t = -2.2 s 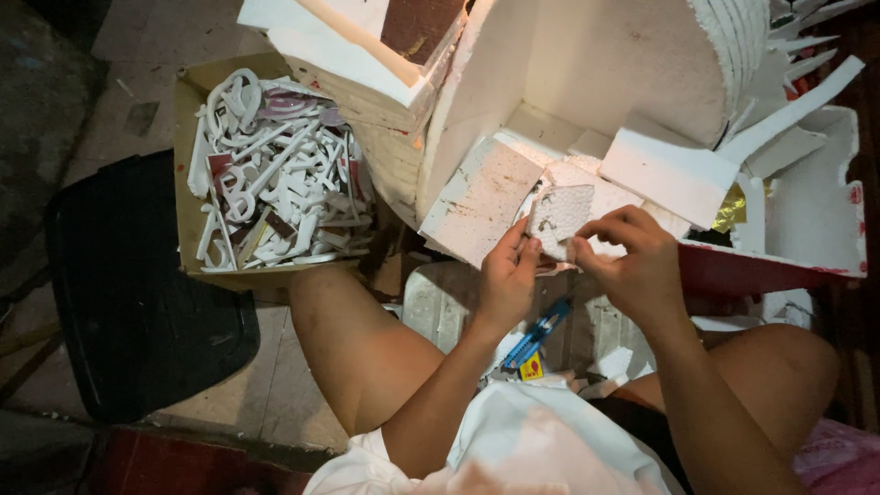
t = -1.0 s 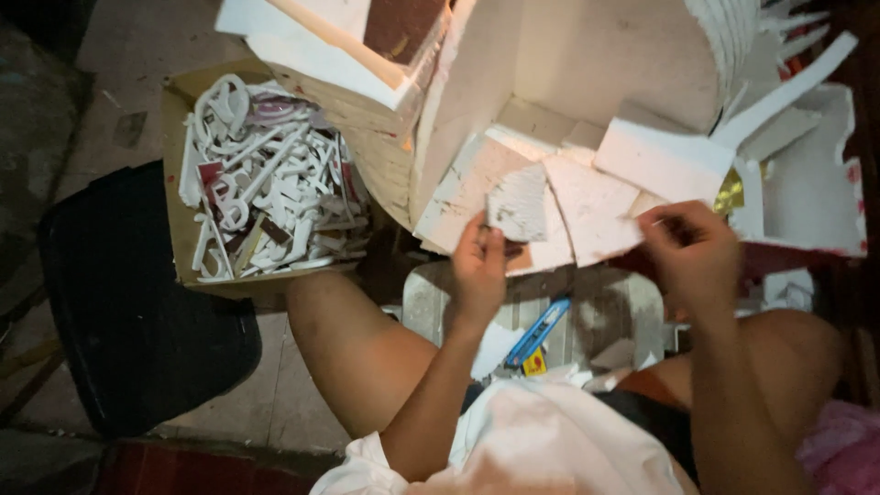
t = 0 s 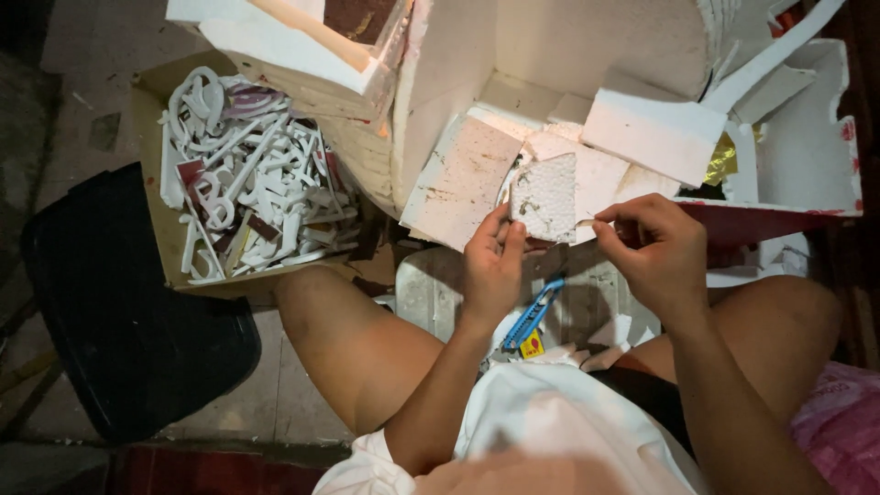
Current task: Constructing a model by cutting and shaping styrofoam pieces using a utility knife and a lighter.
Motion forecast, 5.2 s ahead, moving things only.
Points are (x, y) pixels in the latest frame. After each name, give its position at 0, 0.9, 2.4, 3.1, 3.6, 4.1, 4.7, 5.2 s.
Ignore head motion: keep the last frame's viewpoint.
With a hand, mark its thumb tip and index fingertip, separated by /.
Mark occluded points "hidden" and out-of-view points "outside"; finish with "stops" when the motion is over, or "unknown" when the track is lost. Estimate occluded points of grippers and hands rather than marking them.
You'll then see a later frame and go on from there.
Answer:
small wedge-shaped styrofoam piece: (545, 198) (508, 198) (519, 200) (506, 215) (529, 214) (531, 169) (525, 177) (521, 178)
short glue stick stub: (586, 223) (684, 154) (702, 264) hidden hidden hidden hidden hidden
left hand: (514, 226)/(513, 205) (486, 227)/(486, 206) (484, 233)/(486, 210) (475, 245)/(474, 218) (494, 241)/(502, 217) (499, 195)/(508, 176) (497, 213)/(504, 194) (494, 213)/(500, 195)
right hand: (593, 226)/(600, 220) (704, 160)/(702, 153) (679, 264)/(678, 249) unknown

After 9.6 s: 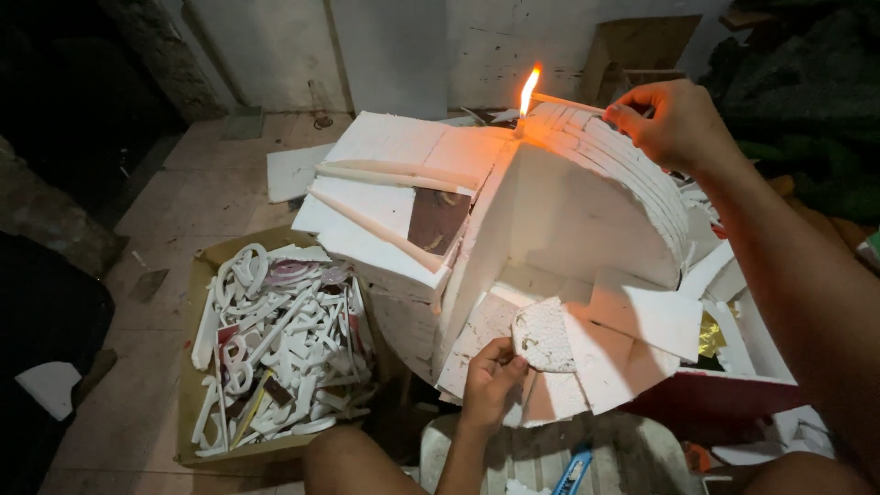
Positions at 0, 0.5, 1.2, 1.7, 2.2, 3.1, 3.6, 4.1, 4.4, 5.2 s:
small wedge-shaped styrofoam piece: (543, 337) (545, 338) (543, 339) (545, 341) (545, 341) (544, 339) (547, 345) (583, 337) stops
long translucent glue stick: (606, 113) (611, 115) (609, 117) (611, 118) (614, 118) (626, 130) (744, 284) (777, 365) (787, 349) (712, 366)
left hand: (523, 362)/(527, 346) (523, 363)/(528, 348) (521, 364)/(528, 348) (523, 363)/(530, 346) (523, 364)/(529, 347) (521, 360)/(528, 342) (520, 366)/(528, 346) (547, 357)/(554, 329) (555, 355)/(559, 329) (568, 373)/(567, 339)
right hand: (613, 114)/(615, 114) (617, 117)/(621, 116) (618, 120)/(620, 118) (614, 127)/(618, 124) (615, 129)/(620, 123) (638, 150)/(641, 133) (791, 309)/(790, 280) (821, 420)/(785, 375) (813, 423)/(802, 394) (741, 372)/(713, 360)

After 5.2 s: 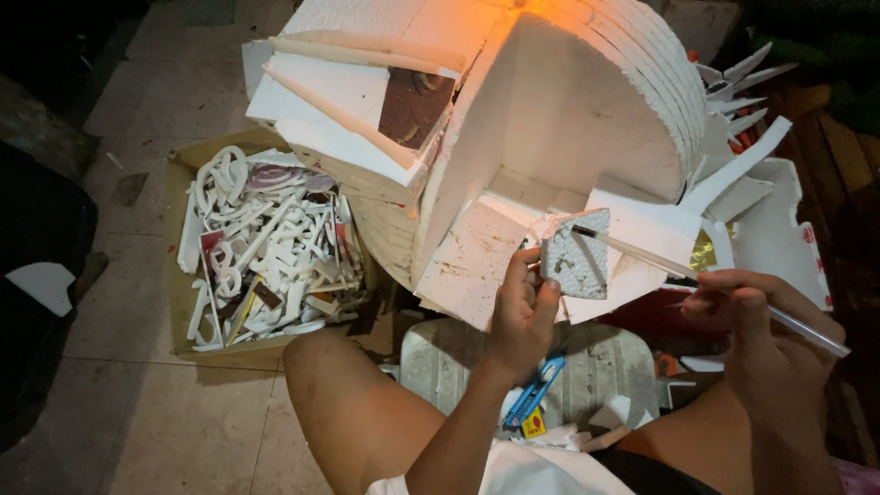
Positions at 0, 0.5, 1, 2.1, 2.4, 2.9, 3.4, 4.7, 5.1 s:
small wedge-shaped styrofoam piece: (576, 254) (575, 259) (570, 258) (574, 267) (557, 254) (543, 257) (536, 257) (528, 279) (522, 279)
long translucent glue stick: (707, 282) (722, 271) (730, 288) (753, 229) (776, 192) outside outside outside outside
left hand: (552, 289)/(554, 254) (545, 285)/(547, 254) (544, 288)/(545, 255) (535, 286)/(539, 263) (529, 276)/(528, 266) (514, 278)/(513, 250) (512, 283)/(510, 258) (503, 294)/(508, 265) (493, 291)/(500, 262)
right hand: (738, 287)/(710, 275) (747, 281)/(733, 274) (743, 296)/(748, 279) (847, 223)/(807, 218) (860, 247)/(820, 229) outside outside outside outside

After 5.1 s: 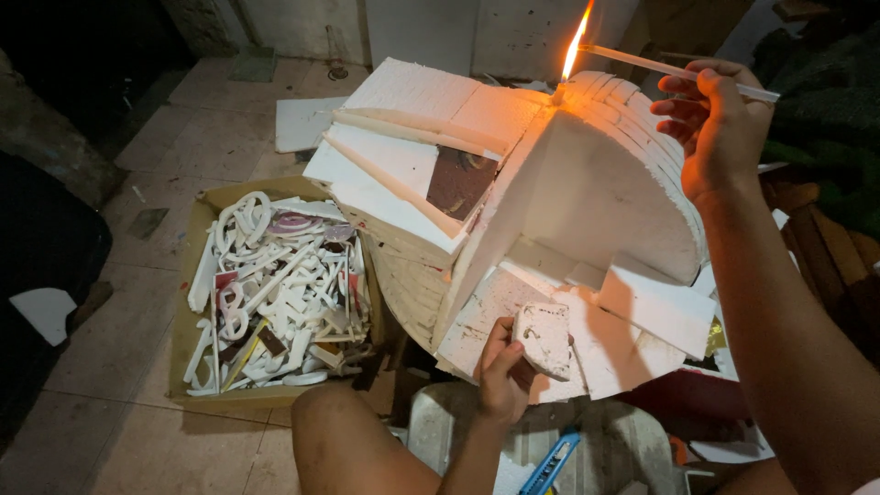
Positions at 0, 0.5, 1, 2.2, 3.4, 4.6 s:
small wedge-shaped styrofoam piece: (545, 340) (544, 337) (543, 339) (555, 339) (561, 329) (566, 337)
long translucent glue stick: (677, 71) (670, 72) (680, 69) (812, 350) (714, 396) (711, 368)
left hand: (517, 349)/(523, 322) (521, 350)/(525, 321) (517, 348)/(523, 321) (528, 355)/(534, 317) (531, 345)/(541, 308) (534, 353)/(544, 315)
right hand: (704, 81)/(696, 66) (703, 79)/(694, 67) (714, 79)/(708, 66) outside (765, 416)/(738, 393) (730, 393)/(713, 361)

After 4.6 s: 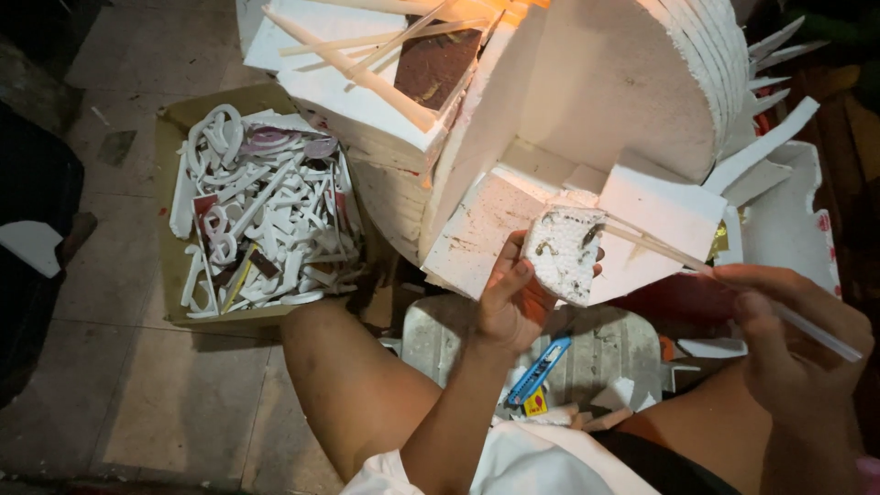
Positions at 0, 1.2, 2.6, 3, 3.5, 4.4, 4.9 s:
small wedge-shaped styrofoam piece: (565, 253) (565, 257) (562, 255) (564, 253) (552, 243) (563, 272) (564, 276)
long translucent glue stick: (726, 279) (723, 274) (716, 301) (727, 296) (715, 336) (763, 292) (759, 295)
left hand: (530, 271)/(542, 230) (530, 272)/(533, 237) (526, 274)/(535, 236) (527, 274)/(532, 235) (528, 270)/(523, 235) (569, 298)/(563, 274) (567, 305)/(566, 282)
right hand: (744, 305)/(729, 271) (735, 289)/(717, 262) (729, 309)/(701, 291) (752, 310)/(722, 290) (736, 343)/(699, 331) (825, 336)/(797, 301) (831, 329)/(784, 301)

